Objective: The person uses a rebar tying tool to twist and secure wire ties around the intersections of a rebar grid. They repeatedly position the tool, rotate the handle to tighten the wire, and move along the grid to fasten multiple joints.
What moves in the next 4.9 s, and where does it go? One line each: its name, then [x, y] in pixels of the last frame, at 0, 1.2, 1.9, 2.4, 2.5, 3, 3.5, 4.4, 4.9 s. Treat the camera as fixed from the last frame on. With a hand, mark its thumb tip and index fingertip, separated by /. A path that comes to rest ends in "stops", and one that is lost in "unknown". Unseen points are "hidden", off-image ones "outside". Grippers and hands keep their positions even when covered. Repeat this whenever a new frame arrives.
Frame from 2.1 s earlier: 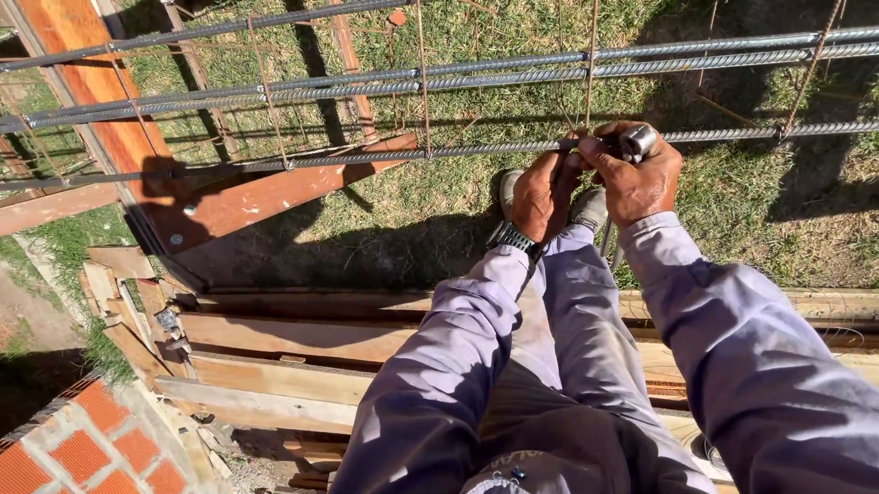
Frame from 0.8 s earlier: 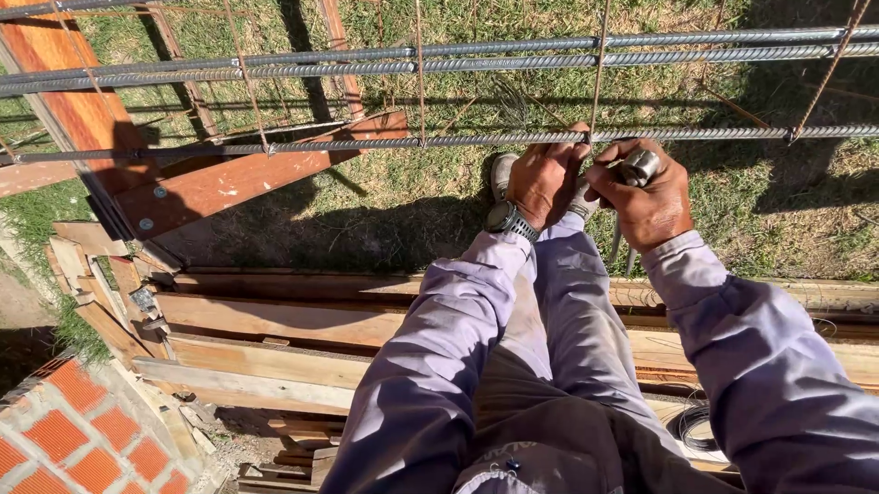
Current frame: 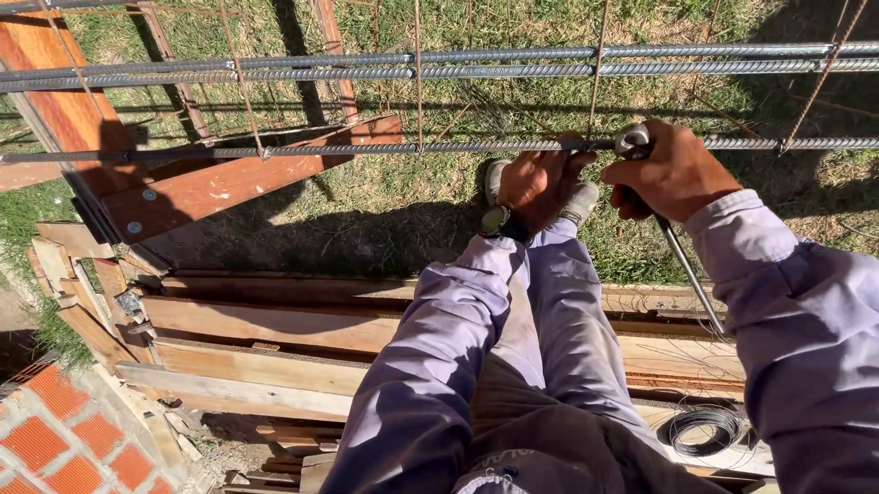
steel rebar tying pincers: [666, 226] [601, 198] [632, 205] [610, 164] [601, 163] [593, 139] [623, 201] [626, 297] [599, 255]
bundle of thin tie wire: hidden hidden hidden hidden hidden hidden [615, 342] [553, 345] [565, 338]
left hand: [584, 164]/[578, 148] [600, 156]/[586, 136] [587, 162]/[578, 144] [568, 198]/[546, 164] [567, 202]/[543, 163] [593, 187]/[584, 181] [583, 193]/[571, 206] [568, 178]/[584, 161] [569, 173]/[579, 175]
right hand: [604, 175]/[618, 162] [623, 106]/[599, 123] [581, 154]/[587, 140] [567, 155]/[587, 138] [562, 155]/[584, 141] [560, 148]/[575, 142] [569, 156]/[582, 142] [597, 306]/[603, 292] [590, 267]/[593, 250]

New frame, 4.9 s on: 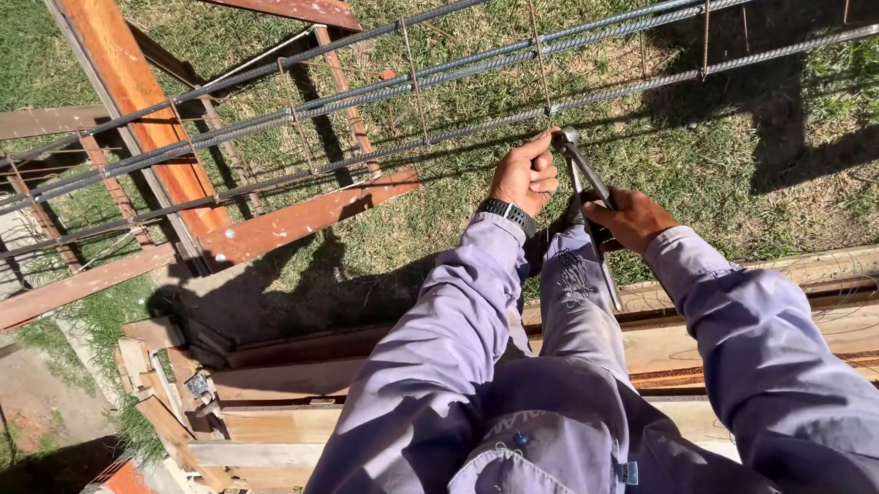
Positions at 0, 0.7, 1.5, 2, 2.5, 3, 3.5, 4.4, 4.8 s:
steel rebar tying pincers: [595, 199] [587, 195] [576, 203] [578, 206] [569, 207] [556, 183] [563, 209] [553, 179] [554, 206]
bundle of thin tie wire: [584, 272] [577, 268] [586, 289] [595, 306] [606, 325] [586, 324] [569, 323] [585, 324] [592, 325]
left hand: [549, 132]/[557, 133] [549, 127]/[541, 146] [549, 129]/[552, 145] [599, 134]/[589, 164] [579, 128]/[579, 161] [596, 168]/[577, 194] [583, 175]/[588, 187] [603, 169]/[573, 189] [586, 176]/[564, 194]
right hand: [589, 208]/[590, 199] [570, 210]/[580, 217] [549, 222]/[566, 224] [568, 253]/[581, 231] [563, 266]/[562, 266] [565, 268]/[584, 235] [547, 267]/[543, 262] [556, 255]/[568, 249] [531, 270]/[540, 271]

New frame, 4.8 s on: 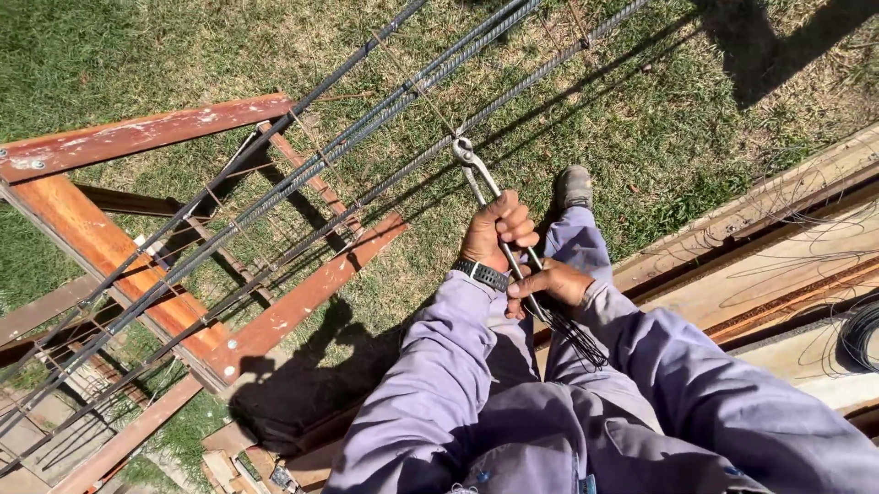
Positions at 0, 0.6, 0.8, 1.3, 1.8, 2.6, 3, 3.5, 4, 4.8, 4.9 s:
steel rebar tying pincers: [501, 226] [539, 227] [586, 205] [766, 150] outside outside outside outside outside outside outside
bundle of thin tie wire: [574, 336] [589, 346] [619, 355] [802, 367] outside hidden hidden hidden hidden hidden hidden
left hand: [512, 192]/[502, 215] [557, 208]/[556, 227] [603, 196]/[591, 212] [801, 98]/[766, 100] outside outside outside outside [706, 106]/[700, 86] outside outside
right hand: [507, 293]/[518, 290] [547, 303]/[557, 288] [568, 279]/[596, 279] [741, 227]/[745, 248] outside outside outside outside outside outside outside

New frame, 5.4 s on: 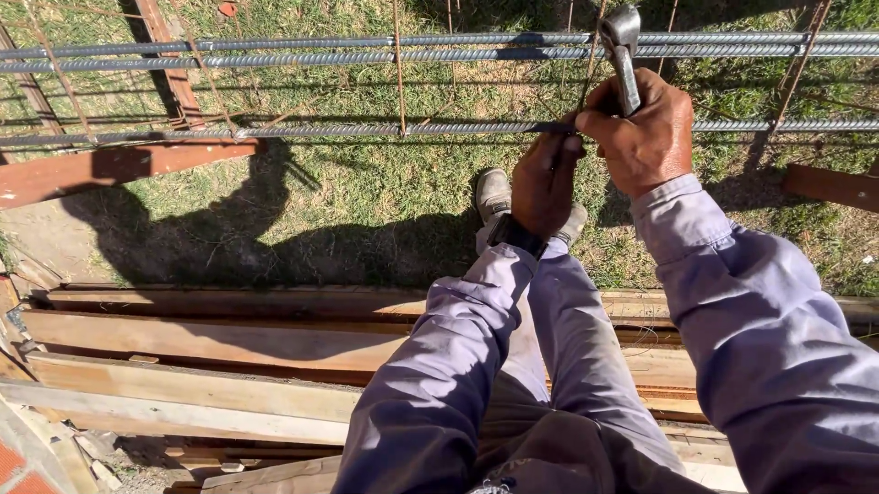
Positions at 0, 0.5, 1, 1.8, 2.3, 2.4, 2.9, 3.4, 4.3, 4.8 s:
steel rebar tying pincers: [629, 96] [636, 126] [603, 160] [646, 156] [636, 139] [636, 141] [629, 152] [628, 153] [588, 121] [596, 131]
bundle of thin tie wire: hidden hidden hidden hidden hidden hidden hidden hidden [548, 317] [617, 296]
left hand: [573, 141]/[578, 121] [571, 146]/[578, 124] [574, 159]/[560, 139] [573, 142]/[579, 132] [579, 142]/[571, 122] [566, 147]/[565, 129] [588, 142]/[574, 128] [580, 155]/[563, 143] [584, 153]/[575, 158] [584, 167]/[567, 186]
right hand: [587, 116]/[593, 106] [593, 108]/[597, 119] [588, 158]/[602, 136] [598, 141]/[605, 152] [618, 121]/[617, 123] [618, 112]/[586, 94] [615, 89]/[594, 106] [575, 138]/[590, 127] [559, 138]/[568, 128] [563, 138]/[575, 137]

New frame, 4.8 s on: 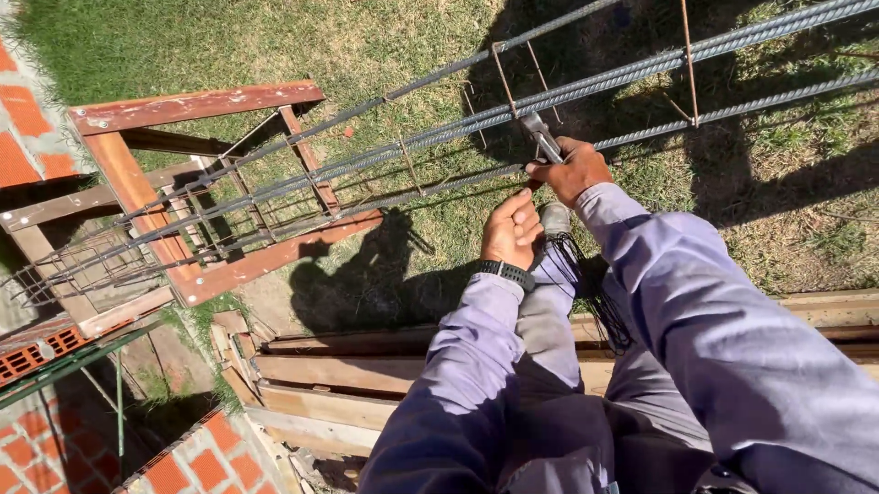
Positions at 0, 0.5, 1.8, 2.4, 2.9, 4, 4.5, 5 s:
steel rebar tying pincers: [556, 158] [621, 199] [559, 248] [552, 262] [548, 259] [535, 271] [542, 263] [547, 243]
bundle of thin tie wire: [584, 285] [576, 304] [560, 304] [558, 327] [548, 327] [536, 319] [545, 292] hidden
left hand: [532, 190]/[520, 206] [527, 189]/[537, 179] [529, 182]/[533, 172] [529, 182]/[525, 185] [572, 199]/[569, 218] [559, 242]/[550, 242] [570, 238]/[554, 245] [575, 249]/[561, 259]
right hand: [528, 170]/[543, 166] [583, 223]/[592, 197] [556, 288]/[557, 268] [521, 298]/[534, 308] [527, 305]/[549, 285] [534, 333]/[526, 323] [532, 337]/[538, 334] [541, 312]/[552, 303]

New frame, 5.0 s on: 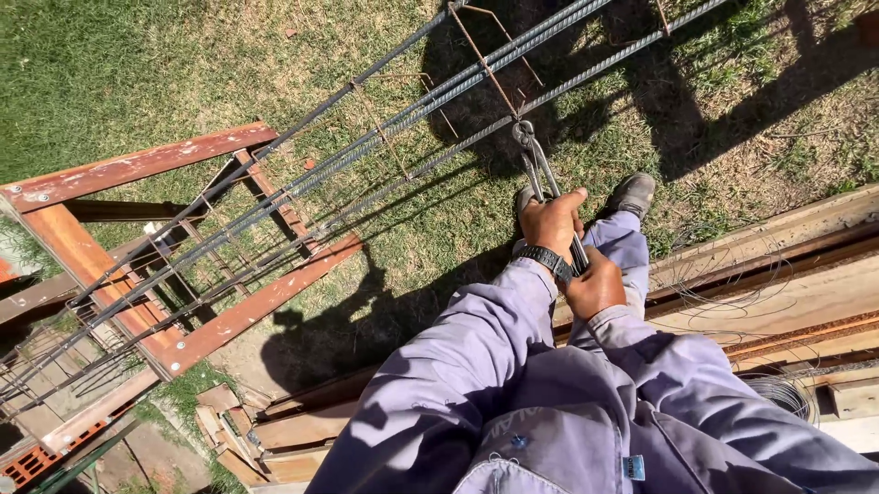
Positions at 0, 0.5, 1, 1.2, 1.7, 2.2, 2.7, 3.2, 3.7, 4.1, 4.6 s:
steel rebar tying pincers: [552, 199] [552, 213] [564, 202] [562, 214] [575, 212] [594, 192] [719, 215] [714, 187] [791, 187] outside outside
bundle of thin tie wire: hidden hidden hidden [580, 259] [602, 244] [546, 288] [517, 273] [524, 277] [549, 265] [664, 272] [621, 227]
left hand: [588, 187]/[575, 202] [580, 198]/[567, 203] [587, 173]/[564, 201] [582, 177]/[571, 198] [611, 180]/[593, 189] [574, 240]/[596, 217] [538, 238]/[573, 230] [596, 209]/[602, 218] [625, 192]/[618, 192] [639, 251]/[673, 279] [587, 144]/[629, 212]
right hand: [560, 275]/[568, 264] [564, 297]/[569, 288] [582, 281]/[597, 275] [568, 290]/[588, 270] [592, 284]/[628, 263] [634, 267]/[638, 297] [723, 154]/[692, 157] [668, 139]/[656, 144] [741, 146]/[756, 138] outside outside

